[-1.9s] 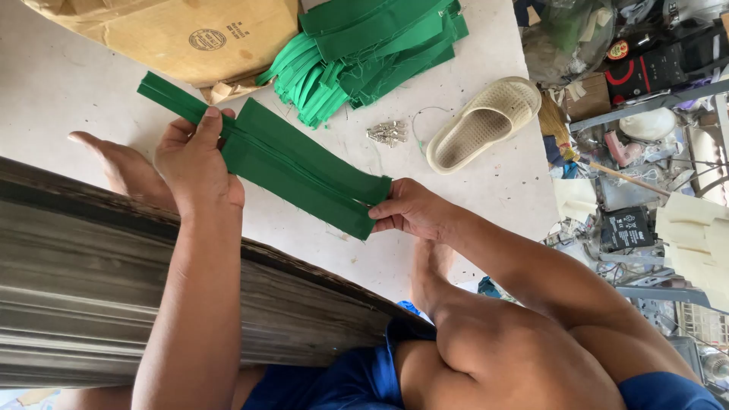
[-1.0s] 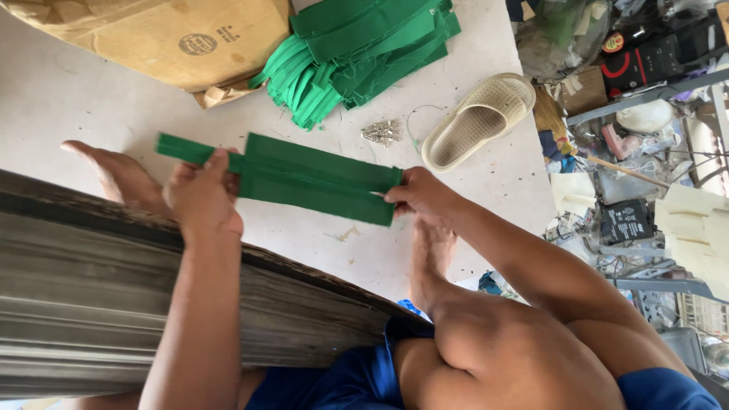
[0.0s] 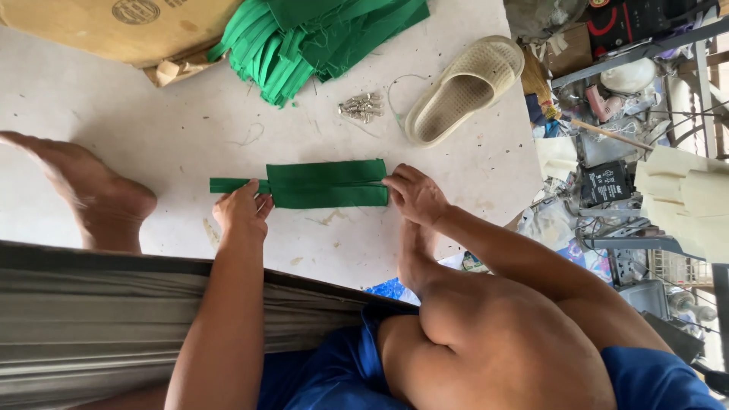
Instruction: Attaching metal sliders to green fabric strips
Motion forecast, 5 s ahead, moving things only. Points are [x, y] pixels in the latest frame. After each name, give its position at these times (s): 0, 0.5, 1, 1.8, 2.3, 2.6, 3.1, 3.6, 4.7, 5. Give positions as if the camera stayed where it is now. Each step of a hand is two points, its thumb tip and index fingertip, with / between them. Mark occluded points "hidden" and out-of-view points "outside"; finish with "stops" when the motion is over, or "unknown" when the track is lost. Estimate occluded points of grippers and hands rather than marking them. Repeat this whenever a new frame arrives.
green fabric zipper strip: [313, 184] [306, 182] [306, 180] [308, 178] [347, 228] [324, 283] [277, 339] [212, 385] outside [304, 368]
small metal zipper slider: hidden hidden hidden hidden [367, 201] [355, 247] [315, 291] hidden hidden [323, 297]
left hand: [255, 181]/[244, 187] [247, 181]/[237, 188] [239, 180]/[229, 191] [228, 173]/[230, 178] [334, 221]/[337, 222] [317, 271]/[323, 269] [273, 292]/[285, 281] [97, 341]/[130, 302] [274, 408]/[279, 378] [309, 380]/[314, 356]
right hand: [389, 185]/[381, 183] [374, 182]/[376, 173] [376, 181]/[376, 171] [376, 185]/[376, 173] [343, 213]/[345, 211] [327, 263]/[334, 261] [275, 295]/[292, 304] [204, 353]/[209, 313] [346, 347]/[298, 312] [349, 294]/[333, 254]

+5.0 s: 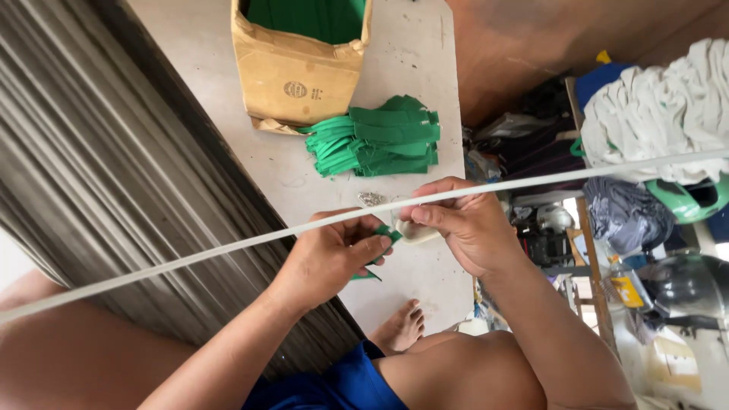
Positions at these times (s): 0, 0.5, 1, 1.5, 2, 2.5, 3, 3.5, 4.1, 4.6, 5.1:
green fabric zipper strip: [380, 241] [370, 262] [371, 222] [379, 217] [374, 231] [366, 234] [364, 231] [362, 232] [368, 233] [369, 229] [371, 224]
small metal zipper slider: [395, 219] [393, 201] [385, 214] [384, 202] [390, 222] [379, 232] [378, 227] [375, 229] [373, 223] [374, 221] [378, 216]
left hand: [385, 244]/[387, 239] [387, 220]/[388, 219] [374, 229]/[380, 220] [383, 227]/[388, 209] [378, 239]/[380, 235] [368, 242]/[372, 241] [369, 241]/[373, 240] [366, 241]/[368, 241] [370, 229]/[380, 226] stops
right hand: [415, 214]/[414, 194] [399, 201]/[404, 187] [391, 213]/[396, 203] [392, 202]/[393, 193] [395, 222]/[392, 220] [387, 232]/[383, 232] [388, 227]/[382, 225] [384, 228]/[380, 227] [379, 229]/[372, 218] [382, 218]/[369, 216] [383, 215]/[380, 211]

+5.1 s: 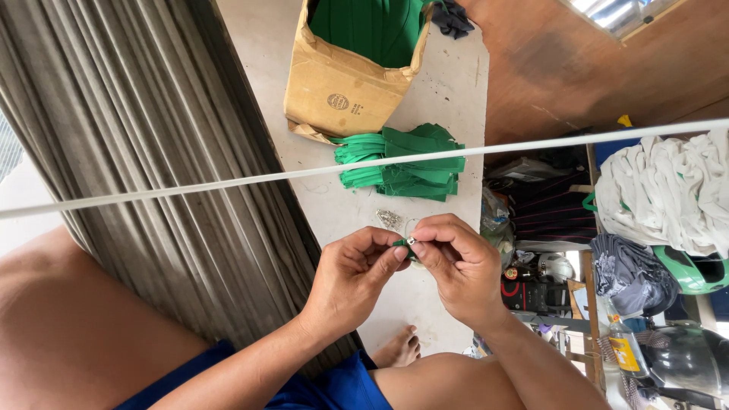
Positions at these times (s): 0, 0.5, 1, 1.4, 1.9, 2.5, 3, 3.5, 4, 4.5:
green fabric zipper strip: [402, 247] [403, 254] [409, 272] [401, 282] [405, 272] [404, 262] [402, 265] [408, 263] [412, 266] [407, 257]
small metal zipper slider: [411, 240] [423, 243] [421, 260] [417, 267] [412, 265] [414, 254] [412, 259] [418, 258] [422, 263] [420, 254]
left hand: [402, 250]/[406, 247] [397, 244]/[404, 247] [404, 273]/[405, 272] [401, 275]/[402, 274] [400, 270]/[402, 271] [406, 264]/[403, 259] [405, 263]/[397, 261] [412, 261]/[404, 263] [416, 267]/[408, 266] [418, 267]/[409, 254]
right hand: [416, 241]/[414, 236] [422, 246]/[421, 239] [423, 265]/[421, 258] [419, 271]/[418, 265] [416, 268]/[414, 264] [418, 260]/[415, 252] [414, 263]/[415, 253] [424, 259]/[420, 255] [432, 260]/[425, 260] [429, 254]/[423, 248]

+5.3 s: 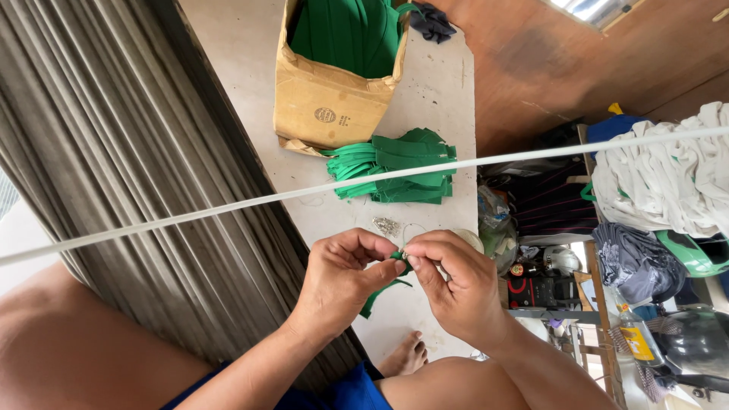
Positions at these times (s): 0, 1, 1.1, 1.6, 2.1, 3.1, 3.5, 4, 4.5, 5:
green fabric zipper strip: [393, 268] [398, 250] [401, 255] [401, 249] [398, 253] [388, 276] [400, 268] [414, 269] [400, 275] [418, 218]
small metal zipper slider: [404, 255] [412, 252] [414, 256] [414, 251] [410, 252] [408, 250] [413, 264] [422, 268] hidden hidden
left hand: [403, 264]/[394, 256] [402, 257]/[398, 265] [402, 260]/[404, 262] [407, 255]/[404, 256] [406, 258]/[403, 260] [399, 261]/[405, 258] [404, 267]/[406, 267] [410, 261]/[399, 246] [420, 257]/[413, 270] [350, 225]/[338, 238]
right hand: [415, 257]/[408, 253] [419, 254]/[418, 252] [422, 257]/[420, 258] [417, 261]/[418, 246] [421, 256]/[426, 258] [416, 258]/[414, 256] [423, 264]/[415, 255] [433, 276]/[439, 285] [429, 262]/[435, 268] [563, 230]/[559, 236]

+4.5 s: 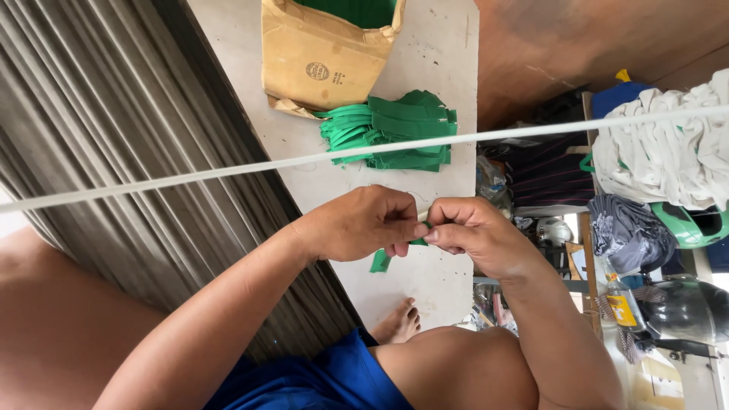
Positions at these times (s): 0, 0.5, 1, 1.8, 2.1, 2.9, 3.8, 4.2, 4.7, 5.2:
green fabric zipper strip: [399, 247] [419, 188] [426, 172] [344, 222] [392, 126] outside outside hidden hidden hidden
green fabric zipper strip: hidden hidden hidden hidden hidden hidden [403, 69] [345, 233] [412, 223] [392, 218]
left hand: [422, 229]/[414, 243] [348, 194]/[335, 208] [304, 151]/[310, 146] [295, 153]/[287, 140] [257, 104]/[234, 102] [246, 102]/[229, 109] [253, 111]/[248, 94] [357, 207]/[358, 203] [402, 188]/[407, 191] [393, 177]/[398, 188]
right hand: [430, 234]/[437, 241] [576, 202]/[570, 208] [589, 204]/[577, 208] [367, 194]/[366, 185] [459, 104]/[466, 93] outside [438, 3]/[437, 26] [346, 216]/[354, 228] [427, 196]/[435, 204] [414, 180]/[431, 204]

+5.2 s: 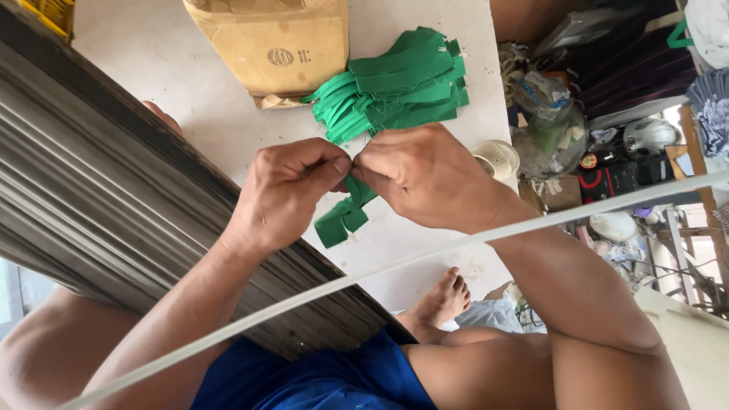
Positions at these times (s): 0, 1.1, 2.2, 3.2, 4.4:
green fabric zipper strip: [347, 210] [306, 210] [331, 216] [321, 248] [331, 244]
small metal zipper slider: hidden [410, 163] [341, 166] [340, 231] [353, 241]
left hand: [340, 162]/[350, 173] [291, 189]/[290, 187] [331, 192]/[334, 187] [326, 232]/[332, 230] [343, 245]/[352, 242]
right hand: [361, 160]/[388, 183] [413, 161]/[407, 160] [352, 173]/[344, 159] [346, 228]/[341, 225] [362, 235]/[358, 239]

